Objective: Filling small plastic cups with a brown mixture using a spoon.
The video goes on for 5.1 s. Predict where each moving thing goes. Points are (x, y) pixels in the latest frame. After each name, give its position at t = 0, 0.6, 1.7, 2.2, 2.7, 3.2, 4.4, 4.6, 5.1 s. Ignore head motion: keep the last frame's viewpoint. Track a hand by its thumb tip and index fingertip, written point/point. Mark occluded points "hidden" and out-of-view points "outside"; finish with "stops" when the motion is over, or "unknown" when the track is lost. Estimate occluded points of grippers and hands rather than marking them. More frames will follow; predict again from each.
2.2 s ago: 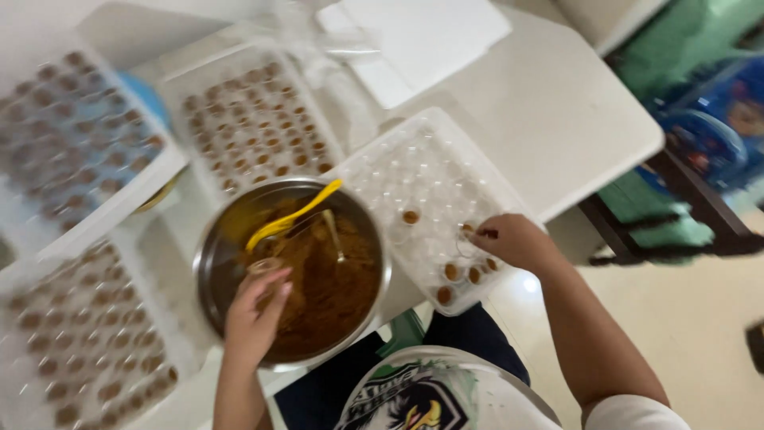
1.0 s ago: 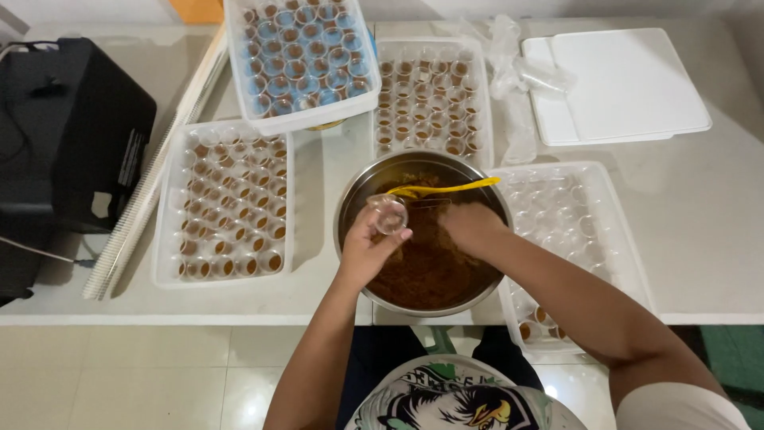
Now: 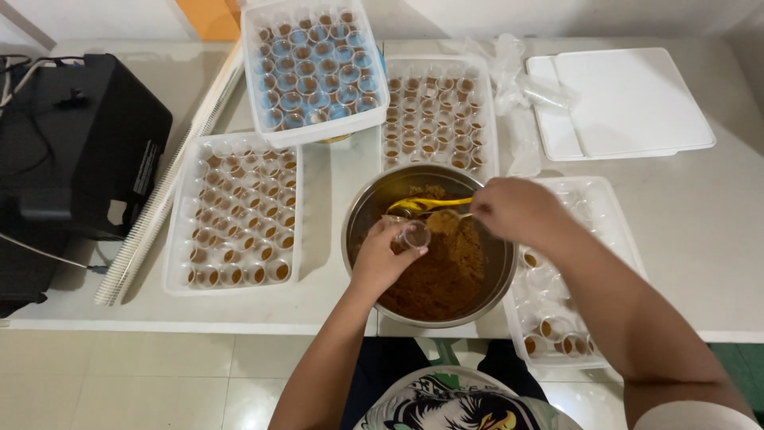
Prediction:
small metal spoon: (455, 219) (433, 229) (469, 237) (457, 252) (460, 242) stops
small crumb-coated tamping cup: (395, 223) (398, 219) (398, 222) (406, 223) (439, 230) (426, 248) (423, 247) (433, 238) (421, 240)
small clear plastic cup: (413, 236) (420, 238) (406, 228) (412, 242) (424, 248) (425, 257) (420, 253) (426, 247) (437, 255)
left hand: (424, 250)/(411, 224) (425, 256)/(411, 227) (417, 248)/(418, 227) (424, 258)/(422, 234) (430, 271)/(431, 247) (431, 274)/(430, 261) (425, 264)/(424, 237) (427, 267)/(423, 244) (432, 282)/(438, 255)
right hand: (479, 218)/(479, 219) (457, 243)/(450, 233) (489, 235)/(489, 237) (475, 233)/(461, 214) (462, 240)/(451, 234) (428, 277)/(432, 241) (438, 267)/(434, 256) (453, 249)/(448, 241) (450, 260)/(435, 240)

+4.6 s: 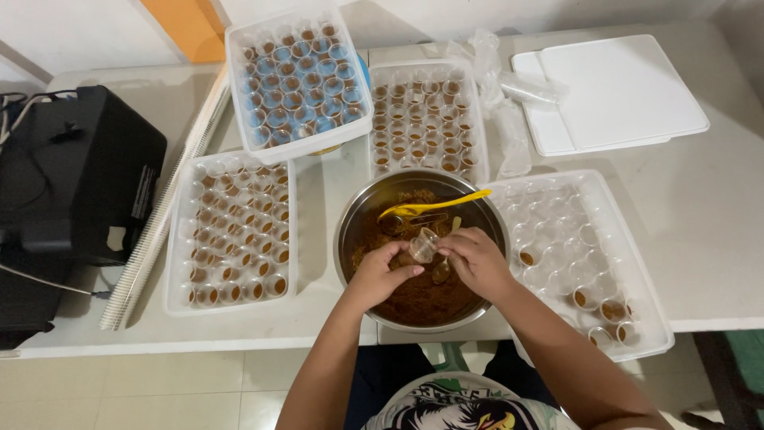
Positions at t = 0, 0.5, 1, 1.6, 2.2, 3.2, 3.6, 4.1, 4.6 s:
small metal spoon: (446, 254) (446, 254) (446, 254) (446, 254) (446, 254) (446, 254) (418, 257) (396, 262) (420, 219)
small crumb-coated tamping cup: (425, 242) (414, 245) (408, 244) (409, 244) (406, 244) (394, 235) (374, 222) (376, 220) (383, 225)
small clear plastic cup: (419, 252) (430, 259) (595, 283) (602, 311) hidden hidden hidden hidden hidden
small clear plastic cup: hidden hidden hidden hidden (571, 300) (405, 249) (381, 235) (383, 233) (400, 239)
left hand: (421, 271)/(417, 249) (426, 286)/(432, 259) (410, 258)/(420, 249) (411, 260)/(420, 250) (409, 260)/(418, 250) (420, 271)/(415, 247) (400, 248)/(392, 228) (401, 247)/(392, 224) (413, 252)/(401, 229)
right hand: (446, 252)/(441, 244) (444, 263)/(427, 244) (594, 279)/(589, 271) (587, 325)/(580, 313) (563, 292)/(570, 296) (438, 229)/(437, 230) (461, 245)/(459, 240) (427, 262)/(430, 259) (464, 219)/(471, 216)

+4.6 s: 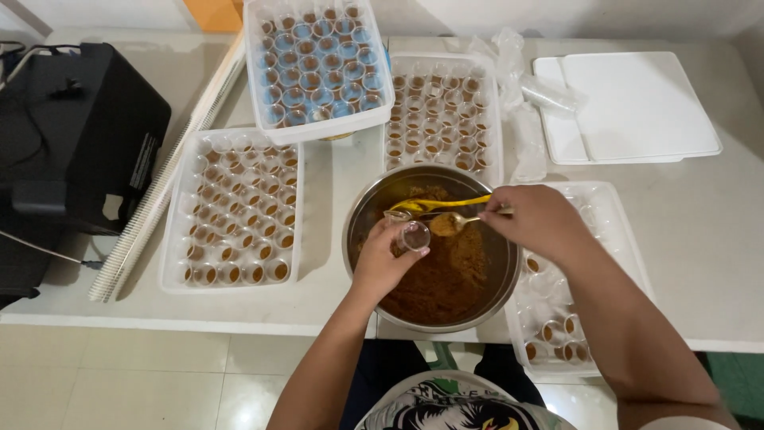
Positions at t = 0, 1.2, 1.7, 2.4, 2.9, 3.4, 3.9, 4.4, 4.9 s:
small metal spoon: (461, 221) (442, 236) (457, 230) (451, 248) (448, 258) stops
small crumb-coated tamping cup: (396, 220) (403, 219) (401, 219) (435, 238) (432, 253) (425, 247) (426, 249) (420, 241) (450, 230)
small clear plastic cup: (413, 236) (423, 240) (421, 240) (431, 262) (430, 264) (426, 256) (427, 258) (417, 249) (427, 260)
left hand: (425, 251)/(415, 226) (431, 258)/(414, 227) (431, 259)/(418, 229) (439, 291)/(444, 264) (437, 278)/(441, 265) (432, 274)/(426, 235) (432, 270)/(429, 233) (428, 263)/(421, 226) (432, 281)/(435, 250)
right hand: (482, 222)/(488, 219) (452, 244)/(456, 240) (475, 236)/(478, 232) (455, 260)/(438, 238) (436, 285)/(436, 255) (429, 276)/(435, 238) (430, 274)/(434, 241) (442, 258)/(430, 248) (470, 231)/(466, 228)

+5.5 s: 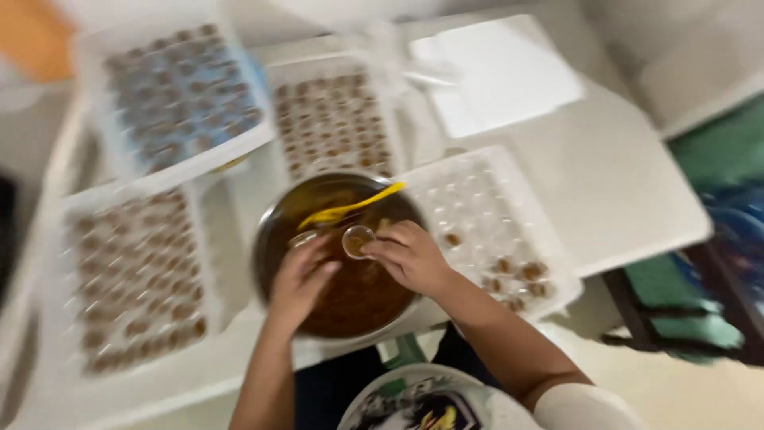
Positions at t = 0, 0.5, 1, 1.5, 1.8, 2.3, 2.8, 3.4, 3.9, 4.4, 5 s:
small metal spoon: (379, 258) (379, 258) (379, 258) (379, 258) (379, 258) (379, 258) (373, 262) (365, 267) (378, 246) (381, 248) (384, 249)
small crumb-coated tamping cup: (303, 244) (311, 243) (312, 244) (314, 246) (333, 249) (323, 249) (299, 240) (299, 240) (295, 240) (309, 241) (308, 234)
small clear plastic cup: (358, 241) (497, 280) hidden hidden hidden hidden hidden hidden hidden hidden hidden
small clear plastic cup: hidden hidden hidden (471, 291) (432, 275) (344, 263) (317, 248) (321, 249) (322, 248) (333, 250) (328, 256)
left hand: (338, 269)/(333, 240) (335, 264)/(334, 244) (336, 266)/(336, 247) (338, 266)/(339, 248) (352, 279)/(350, 254) (355, 285)/(347, 263) (337, 262)/(326, 242) (340, 262)/(327, 240) (337, 260)/(322, 235) (346, 267)/(332, 242) (345, 264)/(333, 244)
right hand: (379, 259)/(374, 252) (501, 285)/(493, 278) (494, 296)/(479, 283) (468, 291)/(470, 287) (442, 269)/(441, 264) (357, 244)/(355, 241) (388, 245)/(391, 241) (380, 260)/(376, 259) (397, 241)/(391, 240) (368, 247)/(357, 239) (402, 241)/(398, 242)

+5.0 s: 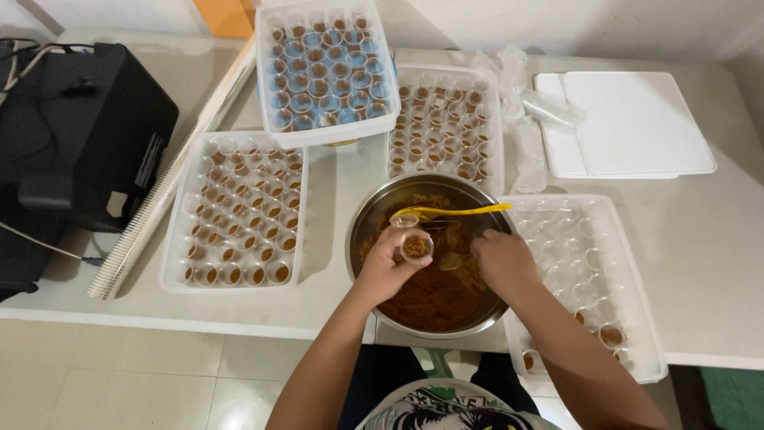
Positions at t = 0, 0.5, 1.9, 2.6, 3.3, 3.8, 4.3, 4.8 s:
small metal spoon: (460, 259) (462, 220) hidden (477, 239) stops
small crumb-coated tamping cup: (403, 222) (400, 226) (426, 239) (431, 256) (431, 257) (435, 253) (461, 236) (421, 237)
small clear plastic cup: (415, 247) (415, 239) (429, 260) (428, 268) (430, 265) (427, 260) (435, 263) (469, 259)
left hand: (429, 260)/(423, 237) (428, 257)/(421, 236) (439, 281)/(440, 258) (438, 282)/(445, 264) (436, 281)/(429, 243) (433, 273)/(429, 238) (436, 282)/(436, 255) (431, 274)/(437, 249)
right hand: (483, 255)/(478, 256) (494, 237)/(488, 230) (473, 251)/(457, 229) (450, 281)/(438, 259) (435, 283)/(440, 246) (445, 268)/(439, 256) (473, 252)/(468, 244) (492, 272)/(484, 268)

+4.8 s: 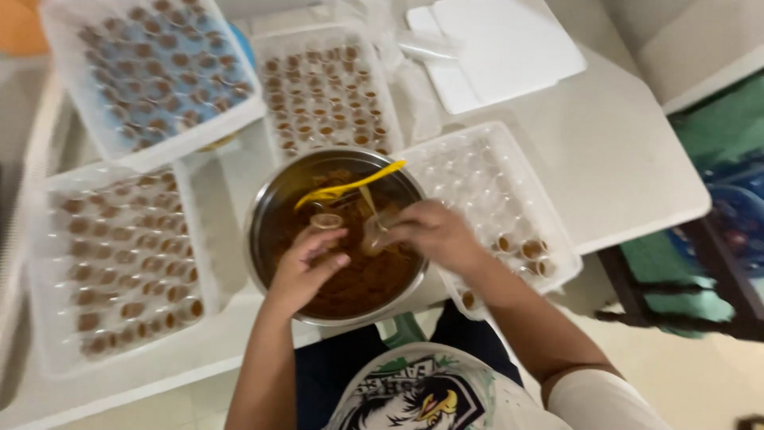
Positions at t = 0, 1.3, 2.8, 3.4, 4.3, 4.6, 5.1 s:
small metal spoon: (372, 210) (372, 210) (374, 233) hidden hidden (320, 233) (317, 241)
small crumb-coated tamping cup: (325, 226) (328, 229) (292, 218) (291, 217) (301, 217) stops
small clear plastic cup: hidden hidden (304, 230) (304, 230) (322, 232) stops
left hand: (346, 260)/(345, 232) (339, 249)/(345, 237) (327, 240)/(315, 226) (327, 240)/(316, 224) (339, 246)/(322, 223) (339, 248)/(326, 221) (341, 251)/(327, 228)
right hand: (404, 239)/(394, 238) (457, 255)/(469, 265) (374, 209)/(367, 202) (381, 232)/(378, 230) (362, 220)/(356, 213) (374, 230)/(352, 221) (369, 235)/(349, 228)

